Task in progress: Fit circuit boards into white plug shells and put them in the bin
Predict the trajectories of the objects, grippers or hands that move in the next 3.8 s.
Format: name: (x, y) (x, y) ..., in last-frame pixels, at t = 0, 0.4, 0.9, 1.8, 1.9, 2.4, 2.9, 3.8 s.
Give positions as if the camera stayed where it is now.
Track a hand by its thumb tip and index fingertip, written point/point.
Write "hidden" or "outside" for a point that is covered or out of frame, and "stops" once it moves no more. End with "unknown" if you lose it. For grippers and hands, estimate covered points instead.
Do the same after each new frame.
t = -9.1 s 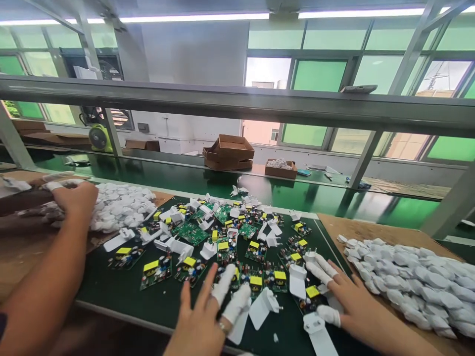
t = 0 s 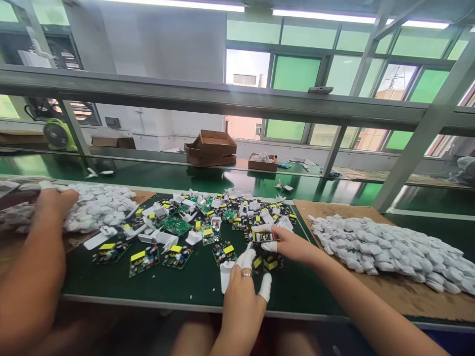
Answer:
green circuit board with white plug: (263, 235) (259, 250) (270, 280) (265, 278) (259, 273) (259, 280) (255, 284) hidden
green circuit board with white plug: (272, 262) (288, 257) hidden hidden hidden (294, 258) (294, 258) (289, 257)
left hand: (257, 272)/(260, 250) (263, 272)/(256, 257) (258, 287)/(259, 276) (240, 232)/(235, 227) (240, 232)/(235, 227) (234, 222)/(226, 213) (254, 253)/(251, 248) (249, 264)/(258, 253)
right hand: (265, 248)/(252, 234) (294, 261)/(276, 246) (295, 284)/(271, 261) (274, 288)/(259, 260) (272, 277)/(258, 254) (275, 283)/(251, 263) (273, 280)/(262, 277) (290, 245)/(285, 241)

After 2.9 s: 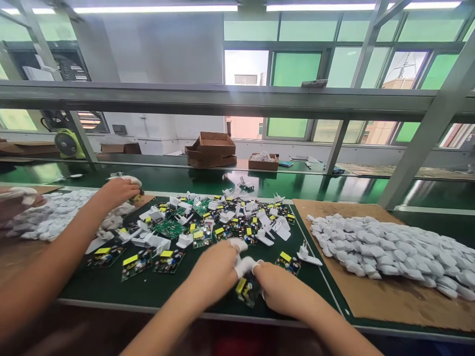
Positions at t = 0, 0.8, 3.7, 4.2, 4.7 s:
green circuit board with white plug: hidden hidden hidden outside (323, 302)
left hand: (245, 258)/(244, 252) (241, 269)/(252, 257) unknown
right hand: (266, 286)/(255, 282) (285, 248)/(280, 244) unknown

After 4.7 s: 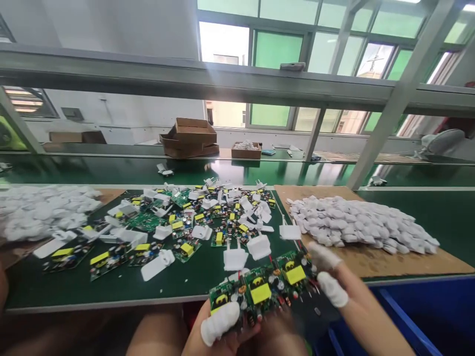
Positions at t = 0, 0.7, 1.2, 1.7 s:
green circuit board with white plug: (294, 272) (272, 267) (278, 245) (282, 242)
green circuit board with white plug: (260, 290) (245, 285) (221, 264) (208, 271)
green circuit board with white plug: (224, 299) (213, 299) (198, 269) (179, 286)
left hand: (246, 303)/(241, 273) (218, 283)/(225, 281) (212, 258)/(209, 265) (190, 273)/(184, 274)
right hand: (317, 274)/(306, 247) (273, 265)/(267, 264) (274, 237)/(273, 241) (276, 236)/(283, 238)

